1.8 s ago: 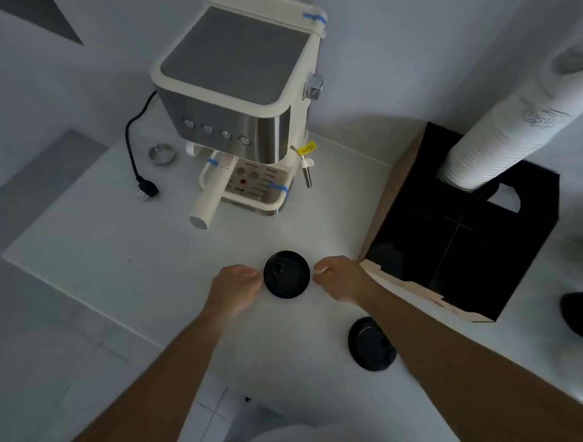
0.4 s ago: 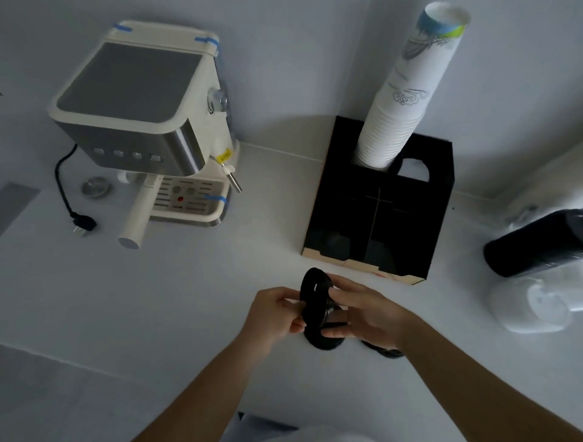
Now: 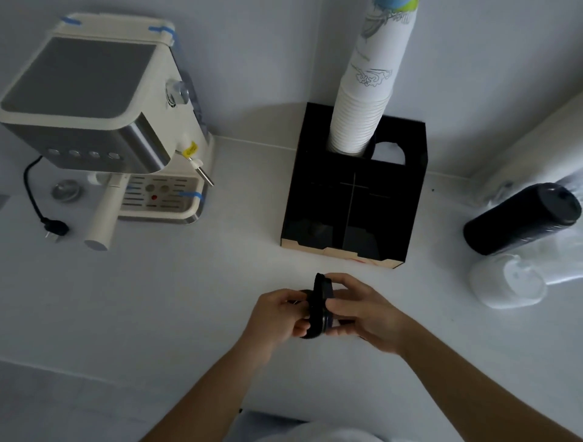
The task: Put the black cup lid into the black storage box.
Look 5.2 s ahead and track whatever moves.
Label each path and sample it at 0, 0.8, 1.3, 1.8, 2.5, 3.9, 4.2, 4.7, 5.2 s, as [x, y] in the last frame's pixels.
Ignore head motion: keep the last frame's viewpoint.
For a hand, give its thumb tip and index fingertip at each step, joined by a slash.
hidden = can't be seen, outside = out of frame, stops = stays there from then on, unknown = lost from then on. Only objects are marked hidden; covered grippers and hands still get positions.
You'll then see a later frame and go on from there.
black cup lid: [322, 303] [307, 314] [306, 314] [306, 316] [327, 321] [358, 339] [367, 335] [374, 320] [375, 315]
left hand: [307, 306]/[311, 300] [299, 316]/[293, 301] [294, 309]/[284, 289] [298, 308]/[298, 300] [326, 302]/[326, 291] [361, 323]/[360, 308] [368, 327]/[372, 303] [378, 308]/[378, 292] [385, 302]/[388, 292]
right hand: [321, 309]/[318, 282] [310, 331]/[321, 293] [314, 336]/[329, 301] [320, 323]/[320, 314] [346, 326]/[346, 311] [378, 346]/[380, 335] [385, 342]/[386, 335] [384, 340]/[378, 344] [381, 332]/[370, 340]

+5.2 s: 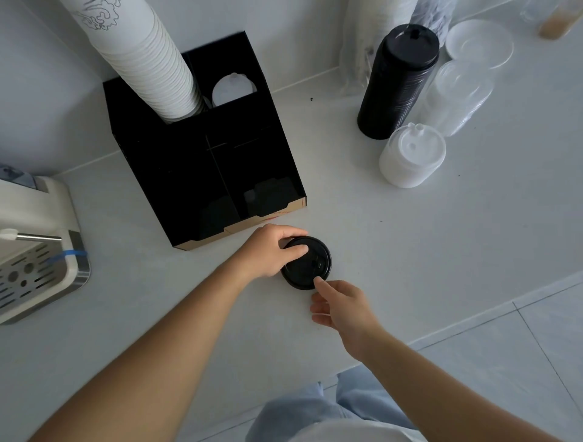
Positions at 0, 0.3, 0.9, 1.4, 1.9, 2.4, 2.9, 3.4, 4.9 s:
black cup lid: [306, 262] [305, 266] [303, 273] [298, 261] [276, 207] [256, 177] [255, 181] [255, 186] [259, 186]
left hand: [305, 247]/[308, 233] [300, 252]/[301, 239] [290, 264]/[284, 258] [281, 266]/[278, 260] [256, 225]/[251, 213] [252, 200]/[243, 201] [239, 192]/[248, 196] [215, 168]/[244, 189] [274, 183]/[295, 185]
right hand: [315, 277]/[312, 289] [317, 276]/[322, 280] [314, 259]/[319, 250] [311, 261]/[314, 243] [290, 195]/[292, 189] [263, 155]/[254, 154] [257, 168]/[256, 157] [258, 180]/[262, 174] [429, 143]/[415, 149]

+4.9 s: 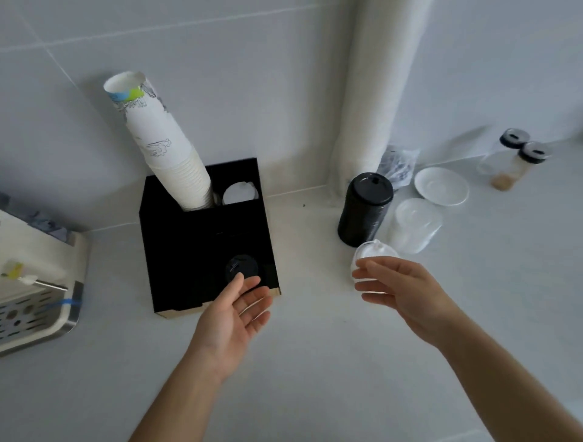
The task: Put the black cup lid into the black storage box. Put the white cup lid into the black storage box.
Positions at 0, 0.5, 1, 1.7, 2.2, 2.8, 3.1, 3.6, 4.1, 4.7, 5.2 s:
stack of white cup lids: [373, 255] [373, 255] [378, 264] [377, 261] [369, 253] [303, 221] [260, 193] [235, 159] [231, 167] [233, 170] [234, 172]
left hand: [243, 277]/[261, 280] [329, 261]/[335, 269] [380, 254]/[361, 262] [369, 260]/[372, 257] [359, 256]/[353, 252] [289, 226]/[284, 221] [239, 195]/[242, 191] [225, 148]/[226, 153] [228, 162]/[222, 160] [221, 166]/[221, 162] [221, 167]/[224, 167]
right hand: [367, 266]/[357, 268] [426, 262]/[418, 265] [395, 260]/[394, 261] [395, 263]/[391, 262] [391, 253]/[382, 249] [325, 217]/[315, 211] [279, 189]/[274, 185] [247, 153]/[251, 160] [243, 158]/[249, 169] [243, 165]/[249, 168] [240, 167]/[249, 172]

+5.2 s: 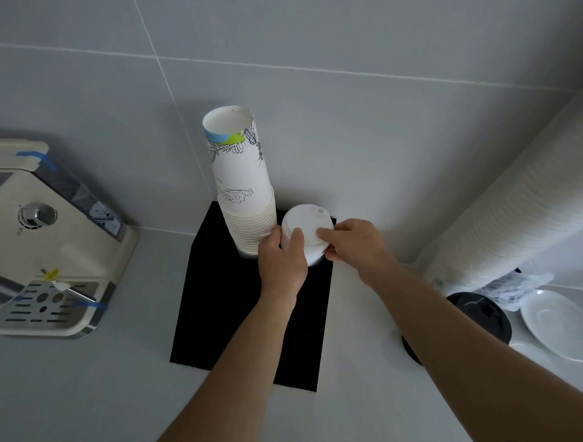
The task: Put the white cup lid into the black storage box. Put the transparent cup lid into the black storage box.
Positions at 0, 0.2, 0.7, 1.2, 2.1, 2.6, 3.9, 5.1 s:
stack of transparent cup lids: [537, 379] [537, 379] [537, 379] [537, 379] [537, 379] [537, 379] [522, 377] [520, 440]
left hand: [297, 229]/[300, 226] [298, 232]/[298, 240] [304, 250]/[294, 234] [301, 255]/[294, 261] [337, 338]/[351, 336] [396, 346]/[403, 346] [536, 389]/[506, 389] outside/[467, 429]
right hand: [318, 232]/[326, 240] [319, 231]/[328, 242] [316, 241]/[328, 221] [319, 249]/[327, 251] [477, 326]/[454, 327] [570, 375]/[545, 369] [531, 368]/[521, 361] outside/[522, 420]

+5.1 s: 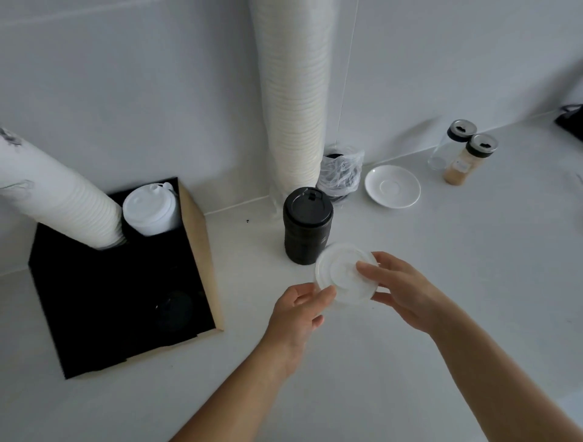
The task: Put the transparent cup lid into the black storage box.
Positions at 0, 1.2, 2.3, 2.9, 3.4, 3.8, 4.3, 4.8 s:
stack of transparent cup lids: [346, 273] [65, 371] [93, 321] [108, 321] [101, 320] [102, 316] [93, 322] [97, 322]
left hand: [336, 288]/[323, 288] outside/[52, 366] [64, 344]/[88, 335] [61, 351]/[87, 345] [56, 361]/[77, 343] [70, 353]/[67, 335] [34, 373]/[40, 344] outside/[7, 392]
right hand: [357, 265]/[352, 261] [87, 362]/[83, 354] [71, 313]/[81, 305] [89, 304]/[104, 287] [99, 351]/[105, 307] [95, 347]/[101, 318] [81, 343]/[96, 304] [97, 365]/[92, 357]

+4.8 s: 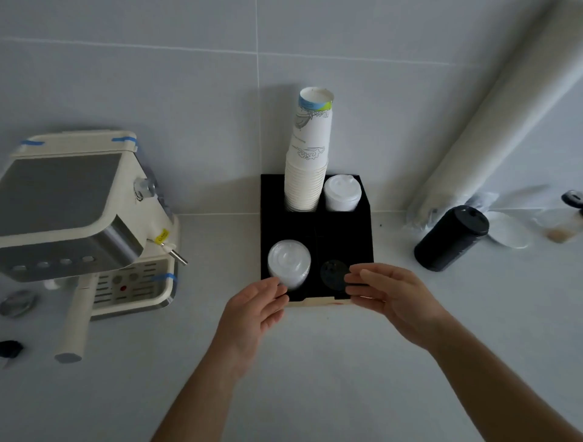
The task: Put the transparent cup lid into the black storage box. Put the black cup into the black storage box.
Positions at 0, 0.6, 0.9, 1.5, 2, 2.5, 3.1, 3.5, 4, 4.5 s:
tall black cup-like stack of lids: [451, 238] [451, 238] [451, 238] [451, 238] [451, 238] [450, 233] [450, 234] [450, 235] [445, 236] [461, 227]
left hand: [274, 286]/[281, 282] [357, 282]/[361, 278] [411, 279]/[412, 278] [449, 263]/[445, 264] [483, 223]/[436, 235] [455, 226]/[452, 229] [473, 217]/[447, 231] [471, 214]/[455, 227] [464, 210]/[435, 231] [486, 204]/[451, 223]
right hand: [362, 276]/[351, 272] [479, 282]/[462, 278] [527, 282]/[508, 278] [531, 253]/[516, 251] [491, 217]/[472, 219] [477, 218]/[456, 217] [473, 214]/[446, 225] [482, 210]/[442, 228] [482, 211]/[441, 228] [497, 205]/[461, 219]

